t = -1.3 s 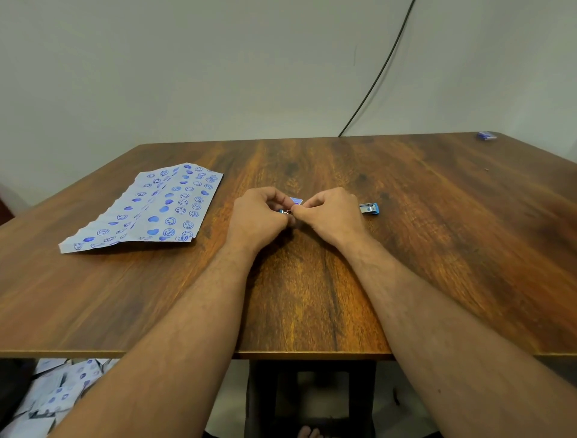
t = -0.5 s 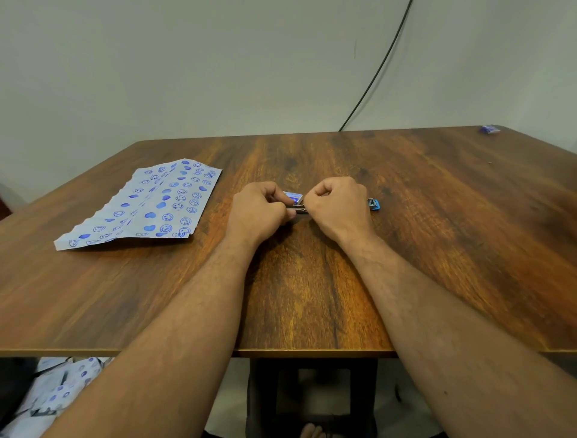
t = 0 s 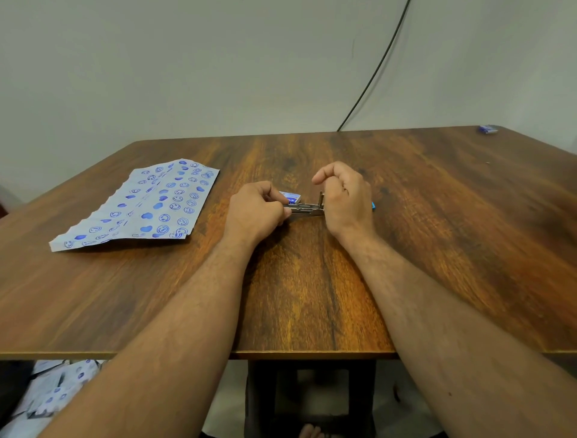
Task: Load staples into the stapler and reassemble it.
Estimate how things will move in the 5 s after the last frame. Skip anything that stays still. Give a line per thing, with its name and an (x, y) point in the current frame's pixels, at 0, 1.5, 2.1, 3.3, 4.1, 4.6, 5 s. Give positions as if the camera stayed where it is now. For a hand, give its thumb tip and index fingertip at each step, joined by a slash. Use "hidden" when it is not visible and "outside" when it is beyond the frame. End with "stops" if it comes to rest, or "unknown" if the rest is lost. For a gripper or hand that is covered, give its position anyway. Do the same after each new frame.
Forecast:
small blue and metal stapler: (317, 209) (304, 208) (301, 208) (302, 209) (304, 209) (311, 208) (300, 209)
right hand: (330, 179)/(313, 184) (308, 195)/(299, 193) (305, 200)/(296, 195) (305, 200)/(298, 193) (314, 201)/(307, 207) (318, 194)/(315, 180) (299, 204)/(296, 201)

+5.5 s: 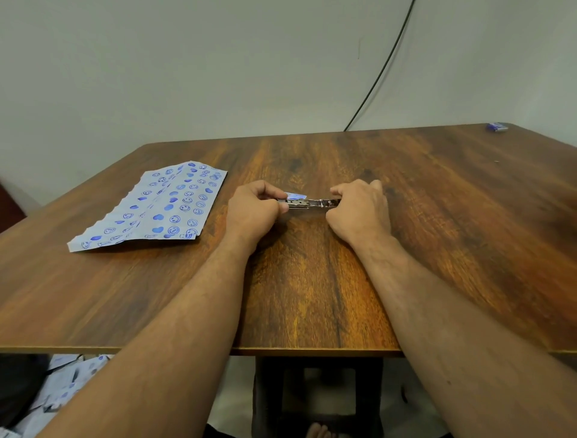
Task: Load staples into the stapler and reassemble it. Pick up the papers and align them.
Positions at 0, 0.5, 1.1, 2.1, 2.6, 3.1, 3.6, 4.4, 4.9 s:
small blue and metal stapler: (316, 203) (313, 187) (313, 190) (321, 180) (320, 184) (320, 185) (315, 209) (302, 211) (302, 211)
white papers with blue stamps: (160, 207) (160, 207) (160, 207) (160, 207) (160, 207) (160, 207) (160, 207) (150, 202) (161, 193)
left hand: (285, 210)/(288, 199) (268, 199)/(272, 189) (288, 194)/(293, 190) (279, 176)/(282, 179) (277, 176)/(281, 183) (275, 183)/(278, 185) (274, 206)/(274, 191) (190, 210)/(175, 190) (190, 203)/(164, 198)
right hand: (340, 206)/(328, 190) (345, 190)/(357, 168) (317, 189)/(316, 174) (295, 194)/(318, 159) (298, 193)/(313, 168) (303, 196)/(317, 178) (309, 212)/(306, 194) (214, 210)/(203, 201) (201, 210)/(205, 200)

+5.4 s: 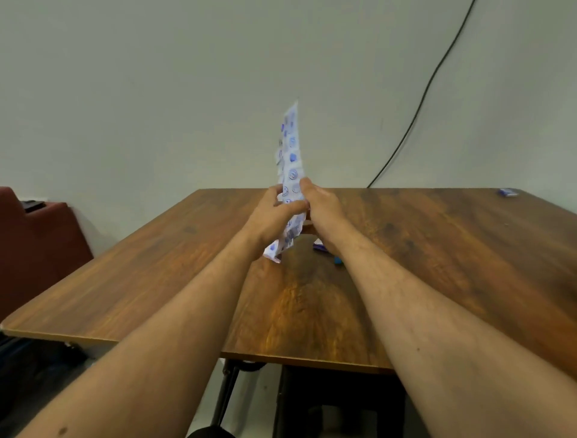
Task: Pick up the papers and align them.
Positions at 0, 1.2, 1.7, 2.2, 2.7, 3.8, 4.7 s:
white papers with blue stamps: (289, 181) (349, 267) (348, 264) (350, 247) (356, 277) (341, 262) (336, 260)
left hand: (308, 201)/(291, 193) (315, 258)/(315, 257) (320, 255)/(317, 248) (315, 251)/(314, 241) (302, 252)/(311, 249) (301, 248)/(304, 240) (300, 241)/(301, 238)
right hand: (303, 178)/(286, 189) (370, 250)/(372, 239) (372, 254)/(370, 240) (379, 249)/(378, 240) (387, 239)/(383, 252) (372, 265)/(369, 239) (366, 258)/(382, 227)

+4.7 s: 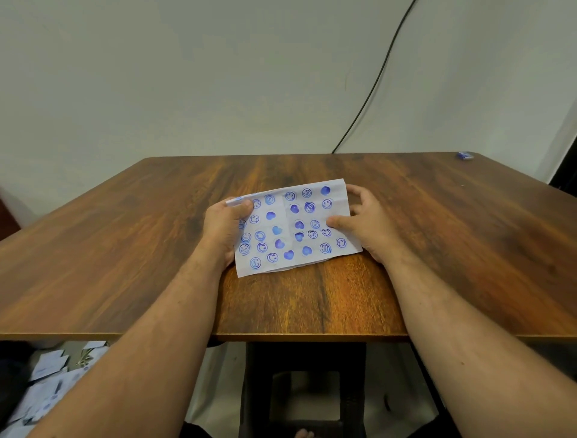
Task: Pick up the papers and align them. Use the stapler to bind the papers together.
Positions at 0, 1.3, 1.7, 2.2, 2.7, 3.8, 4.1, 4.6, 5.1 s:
white papers with blue stamps: (292, 226) (300, 237) (301, 242) (303, 240) (300, 234) (288, 220) (287, 196) (272, 190) (268, 180)
left hand: (254, 207)/(255, 204) (264, 218)/(250, 193) (269, 215)/(257, 192) (266, 215)/(269, 207) (258, 211)/(260, 204) (250, 201)/(247, 190) (258, 212)/(252, 196) (246, 208)/(250, 193) (256, 213)/(251, 187)
right hand: (326, 223)/(342, 189) (241, 204)/(243, 204) (261, 204)/(260, 201) (296, 208)/(295, 203) (317, 189)/(324, 202) (323, 214)/(322, 204) (326, 206)/(329, 195) (336, 194)/(337, 185) (306, 223)/(306, 207)

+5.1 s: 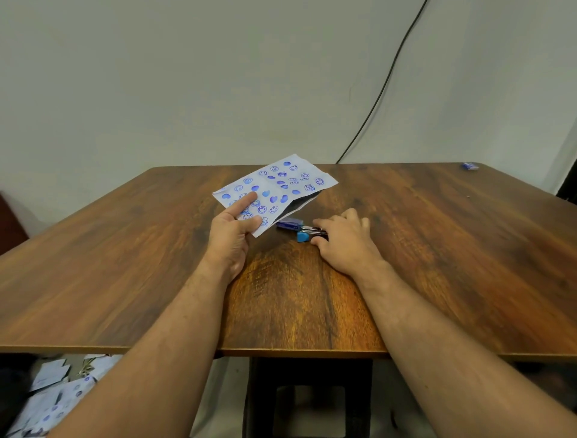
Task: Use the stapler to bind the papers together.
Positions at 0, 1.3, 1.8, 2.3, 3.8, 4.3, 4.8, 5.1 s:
small blue and metal stapler: (313, 234) (277, 227) (280, 232) (286, 234) (305, 224) (300, 229) (300, 226) (328, 218)
right hand: (312, 234)/(312, 218) (274, 207)/(279, 220) (266, 215)/(277, 223) (268, 216)/(269, 231) (291, 205)/(295, 218) (284, 208)/(288, 221) (289, 205)/(289, 222) (317, 199)/(317, 212)

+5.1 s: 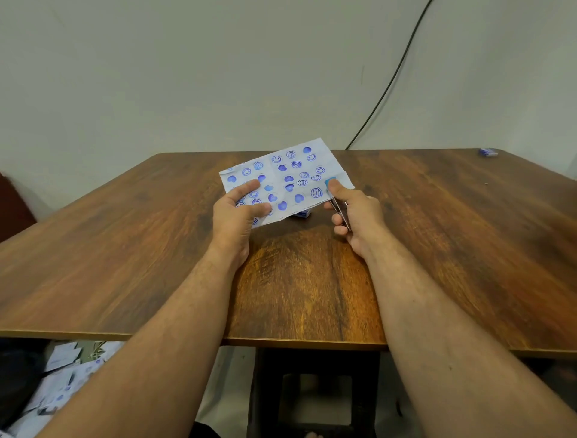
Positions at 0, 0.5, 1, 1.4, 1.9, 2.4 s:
small blue and metal stapler: (338, 204) (342, 208) (339, 208) (348, 187) (340, 189) (327, 206)
white papers with blue stamps: (286, 181) (284, 181) (281, 182) (282, 184) (288, 197) (224, 226)
left hand: (275, 212)/(261, 183) (273, 213)/(261, 183) (268, 214)/(256, 182) (273, 211)/(248, 177) (308, 231)/(303, 212) (262, 219)/(264, 223)
right hand: (326, 183)/(326, 198) (329, 187)/(330, 201) (328, 190)/(329, 202) (324, 178)/(329, 192) (316, 205)/(325, 202) (326, 193)/(325, 204)

